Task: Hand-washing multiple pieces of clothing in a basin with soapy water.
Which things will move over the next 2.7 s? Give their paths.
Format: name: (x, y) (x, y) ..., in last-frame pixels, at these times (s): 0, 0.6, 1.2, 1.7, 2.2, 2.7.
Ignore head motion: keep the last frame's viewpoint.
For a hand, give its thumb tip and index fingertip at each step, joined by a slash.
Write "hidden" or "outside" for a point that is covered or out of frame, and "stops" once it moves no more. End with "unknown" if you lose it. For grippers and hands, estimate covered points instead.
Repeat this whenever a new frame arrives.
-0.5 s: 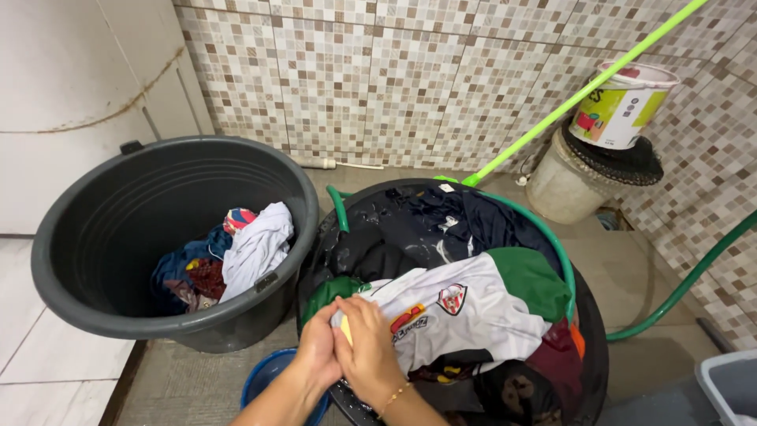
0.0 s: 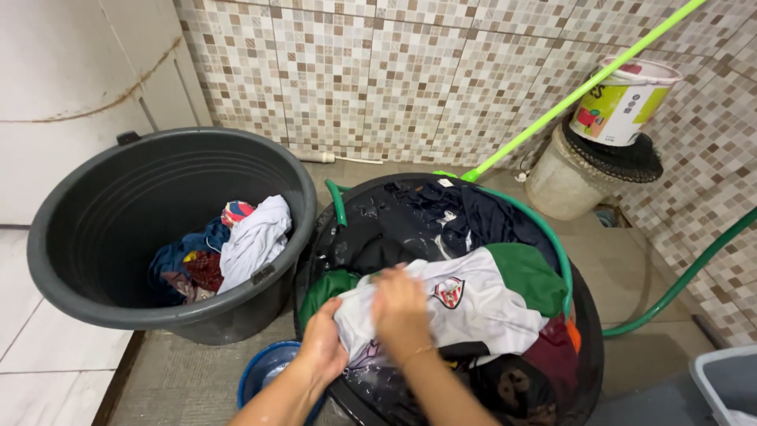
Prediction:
yellow soap bar: (369, 310) (393, 297) (417, 306) (374, 298) (344, 335) (291, 374)
white jersey with green sleeves: (455, 303) (455, 307) (458, 304) (449, 304) (439, 309) (435, 312)
left hand: (338, 299)/(363, 295) (341, 300)/(367, 297) (350, 282)/(339, 274) (329, 282)/(338, 283) (328, 291)/(332, 285) (325, 295)/(333, 289)
right hand: (374, 301)/(373, 284) (377, 300)/(389, 277) (410, 289)/(407, 288) (362, 301)/(359, 284) (333, 316)/(333, 311) (302, 340)/(320, 356)

